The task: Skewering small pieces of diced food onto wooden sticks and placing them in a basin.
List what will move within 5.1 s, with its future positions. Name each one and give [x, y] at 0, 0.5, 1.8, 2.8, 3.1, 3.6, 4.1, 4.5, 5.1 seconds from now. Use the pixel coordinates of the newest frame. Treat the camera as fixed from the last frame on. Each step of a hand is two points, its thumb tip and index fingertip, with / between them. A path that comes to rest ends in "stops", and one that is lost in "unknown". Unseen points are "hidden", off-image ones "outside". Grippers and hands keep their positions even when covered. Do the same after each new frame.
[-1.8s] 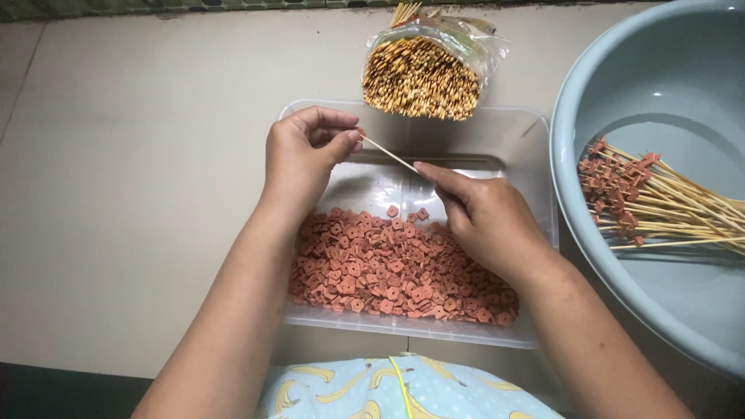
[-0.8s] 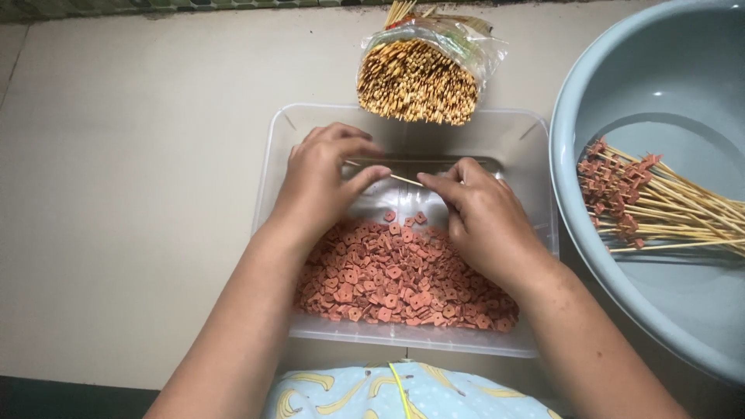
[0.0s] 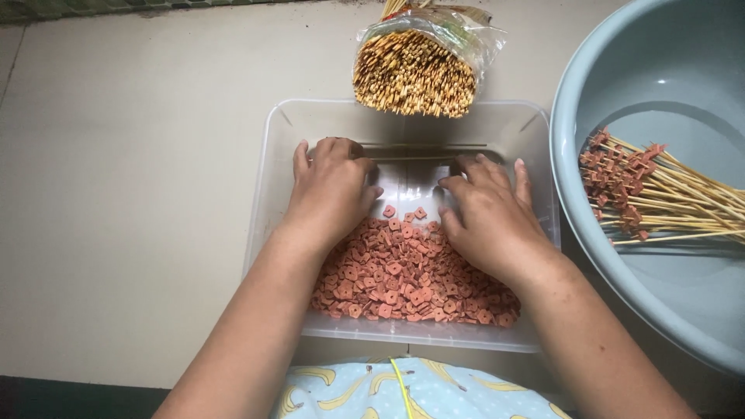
wooden skewer: hidden hidden hidden hidden hidden hidden [367, 144] [382, 158] [398, 160]
left hand: [371, 196]/[367, 176] [384, 133]/[378, 124] [376, 105]/[376, 106] [390, 100]/[385, 105] [381, 87]/[378, 96] [405, 56]/[412, 64] [334, 143]/[363, 139] [291, 124]/[302, 117] [433, 312]/[421, 267]
right hand: [448, 213]/[444, 188] [444, 213]/[441, 188] [440, 210]/[434, 192] [438, 212]/[432, 192] [437, 210]/[432, 193] [440, 206]/[434, 179] [412, 209]/[424, 141] [424, 191]/[408, 163] [430, 187]/[416, 165]

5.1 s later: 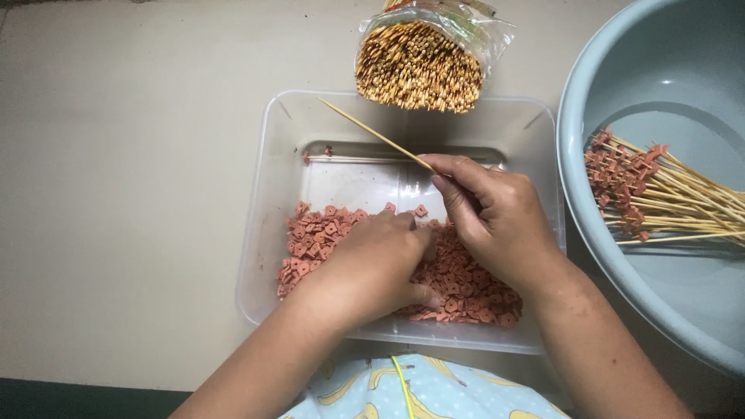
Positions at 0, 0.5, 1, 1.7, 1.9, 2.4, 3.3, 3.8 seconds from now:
left hand: [437, 308]/[424, 263] [413, 316]/[434, 298] [410, 290]/[406, 304] [414, 301]/[430, 298] [410, 253]/[440, 242] [372, 140]/[360, 125] [335, 108]/[314, 89] [340, 112]/[330, 102]
right hand: [437, 181]/[423, 158] [436, 184]/[422, 159] [438, 184]/[422, 160] [437, 186]/[422, 163] [440, 183]/[424, 160] [442, 195]/[412, 150] [446, 198]/[410, 159] [458, 199]/[415, 157]

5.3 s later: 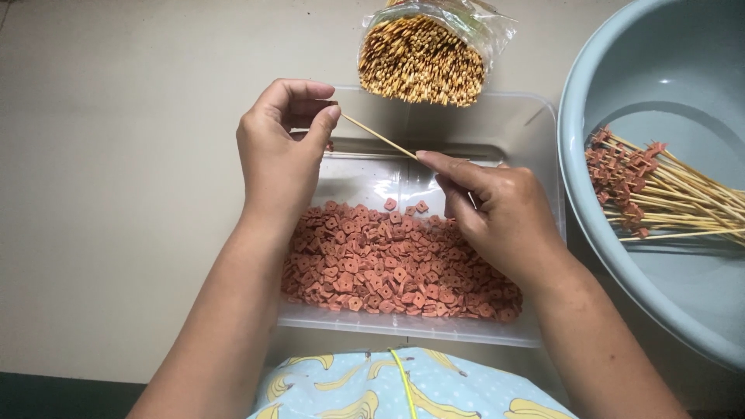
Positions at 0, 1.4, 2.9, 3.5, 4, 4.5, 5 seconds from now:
left hand: [335, 107]/[332, 97] [363, 119]/[350, 98] [389, 92]/[366, 87] [446, 38]/[422, 41] [493, 325]/[504, 332] [478, 314]/[477, 301] [436, 304]/[433, 315]
right hand: [449, 190]/[420, 156] [444, 190]/[419, 158] [420, 218]/[408, 187] [428, 209]/[411, 186] [483, 152]/[442, 142] [446, 186]/[429, 187] [444, 189]/[427, 188]

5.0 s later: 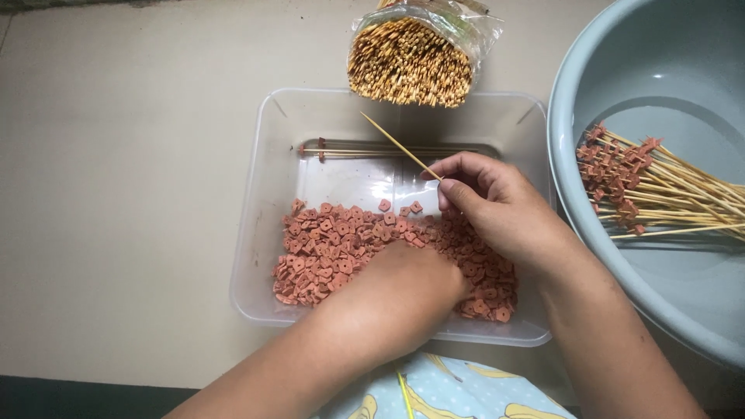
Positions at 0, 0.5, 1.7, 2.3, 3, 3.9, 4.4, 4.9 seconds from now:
wooden skewer: [428, 170] [429, 171] [430, 172] [433, 171] [415, 174] [417, 175] [409, 190] [397, 164]
left hand: [436, 296]/[433, 308] [457, 302]/[458, 290] [477, 315]/[495, 314] [445, 252]/[453, 249] [345, 130]/[341, 113] [354, 136]/[357, 124] [396, 183]/[398, 178] [353, 165]/[354, 161]
right hand: [441, 182]/[425, 181] [443, 181]/[427, 182] [443, 183]/[427, 182] [450, 182]/[428, 175] [430, 189]/[412, 174] [435, 190]/[415, 172] [424, 200]/[406, 184] [443, 177]/[427, 166]

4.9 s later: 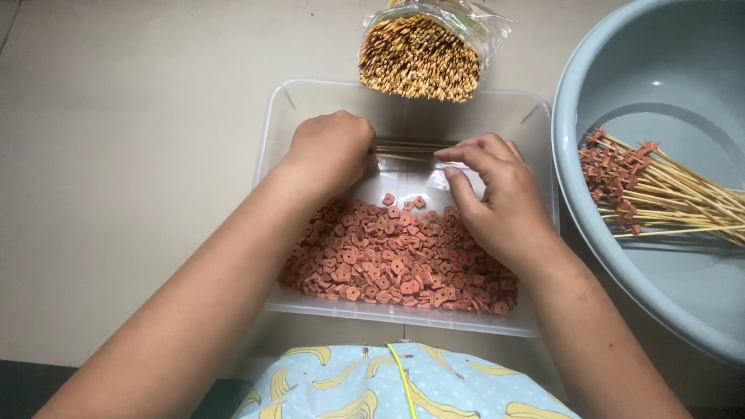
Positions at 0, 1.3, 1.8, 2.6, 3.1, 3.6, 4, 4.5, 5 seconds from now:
wooden skewer: hidden hidden hidden [429, 144] [426, 201] [422, 180] [423, 175] stops
left hand: [361, 156]/[361, 153] [407, 77]/[396, 95] [404, 80]/[399, 97] [531, 227]/[542, 238] [548, 291]/[528, 290] [532, 307]/[538, 301] [480, 301]/[487, 281] [488, 309]/[505, 276] [487, 314]/[493, 292]
right hand: [452, 167]/[436, 156] [442, 176]/[427, 170] [442, 177]/[427, 171] [478, 135]/[454, 129] [436, 205]/[412, 181] [441, 200]/[418, 178] [442, 193]/[424, 177] stops

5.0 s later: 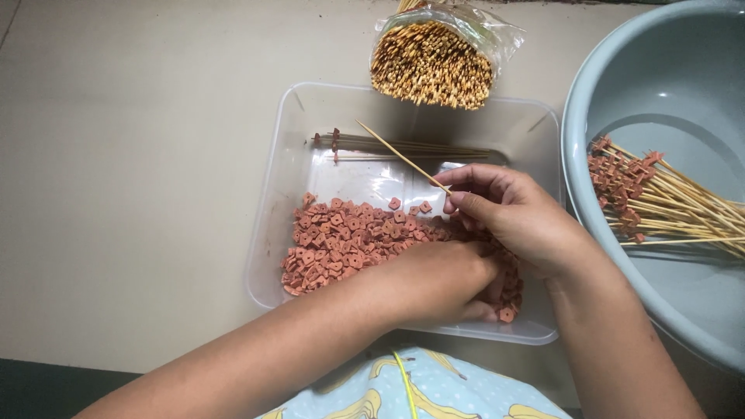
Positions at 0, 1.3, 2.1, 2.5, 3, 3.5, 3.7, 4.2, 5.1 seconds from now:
wooden skewer: [432, 179] [432, 180] [444, 163] stops
left hand: [495, 321]/[500, 299] [485, 308]/[506, 316] [401, 270]/[403, 270] [377, 307]/[397, 286] [384, 296]/[392, 299] [405, 304]/[394, 295] [407, 299]/[388, 293] [395, 308]/[385, 269] [395, 296]/[381, 288]
right hand: [451, 196]/[434, 183] [450, 195]/[434, 183] [456, 175]/[440, 173] stops

